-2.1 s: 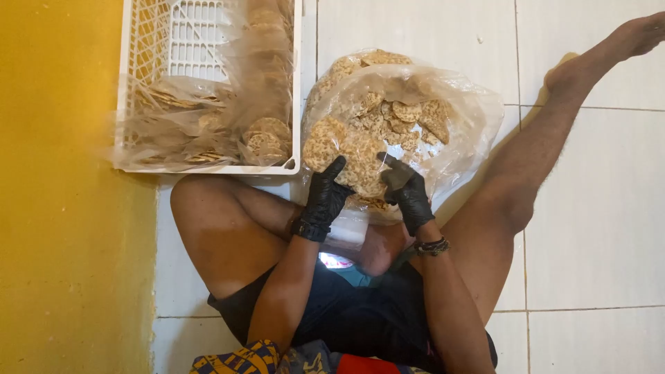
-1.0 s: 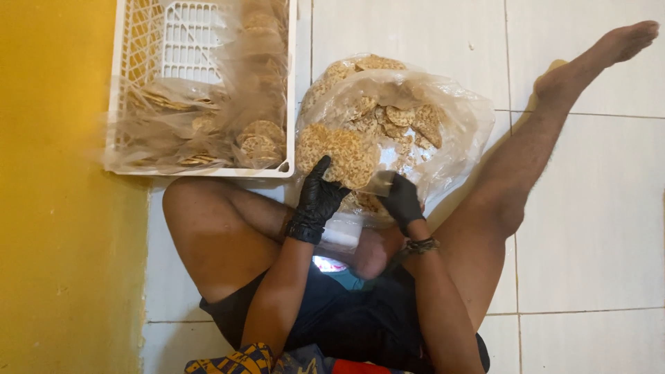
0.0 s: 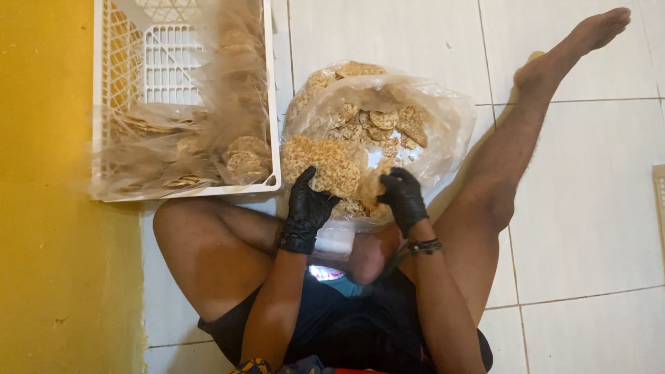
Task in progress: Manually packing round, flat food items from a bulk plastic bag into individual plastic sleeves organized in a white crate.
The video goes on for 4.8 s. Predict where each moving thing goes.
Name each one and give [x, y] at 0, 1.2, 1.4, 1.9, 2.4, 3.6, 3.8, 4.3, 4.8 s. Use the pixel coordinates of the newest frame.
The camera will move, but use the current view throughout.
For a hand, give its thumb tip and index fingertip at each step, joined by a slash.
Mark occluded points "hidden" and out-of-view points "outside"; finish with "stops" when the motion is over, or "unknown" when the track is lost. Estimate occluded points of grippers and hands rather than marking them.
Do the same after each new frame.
clear plastic sleeve of round crackers: [323, 165] [327, 161] [323, 166] [329, 161] [338, 163] [333, 157] [332, 159] stops
broken cracker piece: hidden [376, 187] [394, 164] [371, 160] hidden hidden hidden hidden hidden
small cracker fragment: hidden hidden hidden hidden hidden [400, 169] [394, 171] [380, 165] [363, 163]
left hand: [316, 158]/[318, 169] [317, 163]/[325, 167] [317, 157]/[321, 175] [321, 163]/[330, 172] [332, 177]/[339, 167] [319, 159]/[335, 161] [321, 160]/[336, 163] [324, 166]/[335, 170] [327, 165]/[341, 180]
right hand: [381, 176]/[388, 172] [387, 175]/[390, 165] [404, 175]/[411, 161] [387, 174]/[395, 163] [388, 167]/[392, 162] [404, 177]/[407, 152] [406, 177]/[410, 145] [383, 172]/[392, 156] [373, 179]/[380, 162]

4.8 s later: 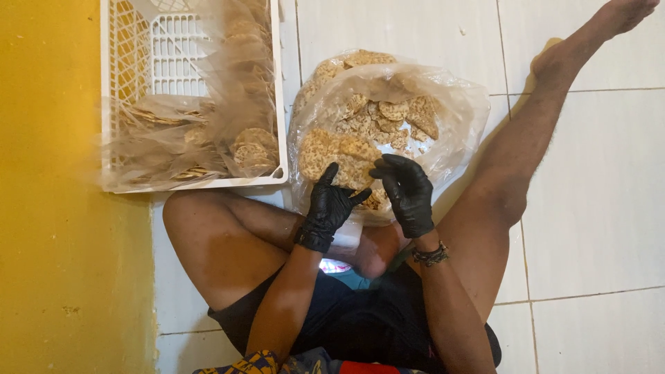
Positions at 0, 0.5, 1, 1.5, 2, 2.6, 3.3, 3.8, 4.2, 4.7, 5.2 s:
clear plastic sleeve of round crackers: [338, 158] [334, 157] [351, 151] [356, 141] [344, 144] [354, 143] [384, 157] [383, 148] [378, 173] [367, 189] [333, 193]
round flat cracker: hidden [403, 201] [408, 170] [391, 163] hidden hidden hidden hidden hidden hidden hidden
left hand: [335, 159]/[348, 175] [326, 163]/[344, 167] [344, 166]/[354, 163] [355, 160]/[360, 153] [361, 158]/[359, 146] [363, 155]/[361, 149] [360, 161]/[366, 166] [386, 183]/[352, 123] [373, 150]/[368, 136] [338, 134]/[347, 122] [316, 164]/[318, 151]
right hand: [382, 175]/[390, 157] [415, 161]/[424, 149] [409, 170]/[418, 169] [403, 179]/[423, 174] [393, 178]/[407, 162] [423, 147]/[427, 137] [414, 141]/[417, 129] [417, 132]/[419, 122] [407, 156]/[437, 100] [380, 171]/[385, 158] [359, 160]/[360, 144]

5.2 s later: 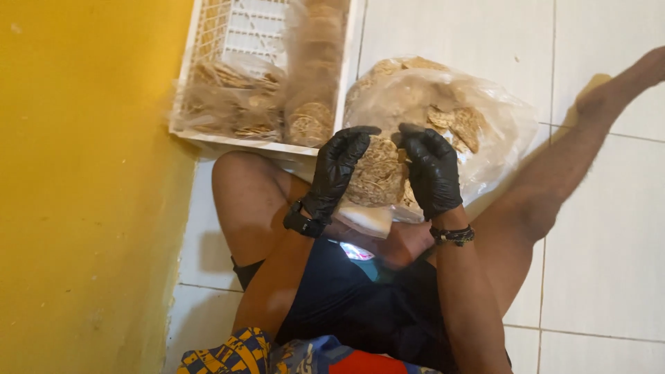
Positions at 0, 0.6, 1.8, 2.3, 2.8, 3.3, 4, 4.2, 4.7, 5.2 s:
clear plastic sleeve of round crackers: [376, 169] [336, 146] [227, 94] [230, 99] [239, 102] [226, 82] [239, 76] stops
stack of empty plastic sleeves: [365, 218] [365, 218] [365, 218] [365, 218] [365, 218] [365, 218] [365, 218] [365, 218] [377, 220] [385, 208]
left hand: [368, 139]/[370, 129] [325, 146]/[290, 90] [187, 74]/[191, 63] [184, 59]/[174, 54] [203, 55]/[197, 46] [196, 42]/[192, 29] [259, 61]/[261, 48] [359, 128]/[358, 117] [383, 232]/[380, 218] [387, 201]/[388, 198]
right hand: [405, 143]/[408, 130] [357, 109]/[365, 107] [212, 61]/[212, 57] [223, 77]/[218, 70] [210, 72]/[213, 68] [211, 34]/[213, 38] [282, 8]/[269, 2] [339, 90]/[338, 79] [417, 181]/[413, 178] [389, 204]/[391, 186]

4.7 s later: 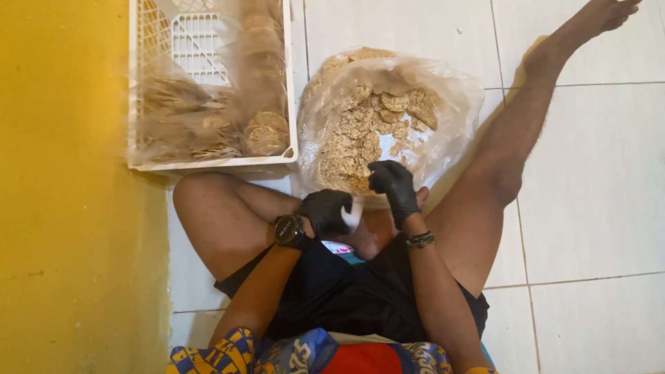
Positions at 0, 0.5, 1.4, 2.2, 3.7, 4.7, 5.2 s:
stack of empty plastic sleeves: [351, 213] [355, 197] [354, 186] [352, 185] [352, 188] [354, 198] [352, 201]
left hand: [354, 224]/[350, 210] [353, 192]/[355, 188] [347, 187]/[343, 169] [344, 182]/[342, 173] [347, 187]/[348, 179] [355, 178]/[347, 165] [344, 178]/[345, 175]
right hand: [377, 165]/[374, 163] [353, 194]/[353, 176] [368, 174]/[361, 172] [356, 175]/[358, 173] [354, 181]/[355, 181] [349, 181]/[354, 180] [353, 196]/[353, 191]

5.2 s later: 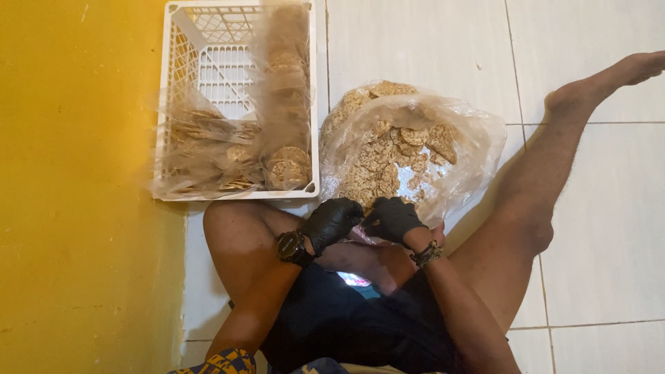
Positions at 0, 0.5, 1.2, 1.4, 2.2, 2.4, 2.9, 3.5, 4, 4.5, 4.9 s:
single clear plastic sleeve: hidden hidden hidden hidden hidden hidden hidden [359, 217] [361, 215] [387, 211] [362, 191]
left hand: [359, 220]/[359, 216] [356, 211]/[363, 189] [368, 217]/[363, 216] [369, 199]/[373, 195] [361, 220]/[363, 207] [363, 222]/[366, 209] [361, 230]/[362, 217] [356, 227]/[361, 206] [359, 218]/[360, 200] [378, 204]/[376, 203] [327, 155]/[336, 150]
right hand: [365, 233]/[366, 227] [360, 241]/[362, 235] [358, 258]/[361, 233] [355, 258]/[357, 238] [367, 225]/[371, 217] [371, 223]/[371, 218] [378, 219]/[372, 221] [372, 223]/[370, 216] [375, 213]/[370, 205] [395, 191]/[400, 186] [381, 196]/[382, 191]

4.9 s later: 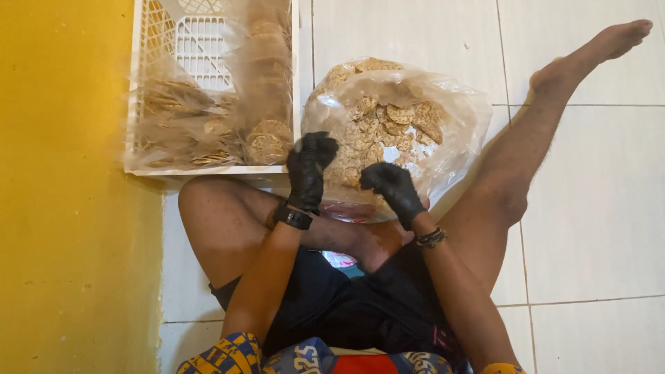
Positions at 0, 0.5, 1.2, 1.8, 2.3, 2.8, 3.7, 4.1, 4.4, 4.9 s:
single clear plastic sleeve: [345, 171] [345, 174] [367, 175] [357, 162] [371, 173] [357, 173] [352, 175] [345, 176] [345, 168] [351, 163]
left hand: [309, 134]/[319, 131] [357, 146]/[354, 141] [362, 164]/[361, 167] [345, 137]/[347, 153] [380, 170]/[371, 160] [374, 174]/[363, 160] [358, 173]/[354, 162] [354, 169]/[351, 162] [351, 166]/[344, 160] [350, 143]/[344, 139]
right hand: [364, 176]/[366, 171] [341, 176]/[341, 174] [386, 154]/[385, 173] [415, 169]/[400, 159] [393, 174]/[406, 169] [390, 172]/[383, 156] [369, 182]/[365, 172] [365, 172]/[355, 164] [369, 158]/[356, 140] [383, 165]/[363, 151]

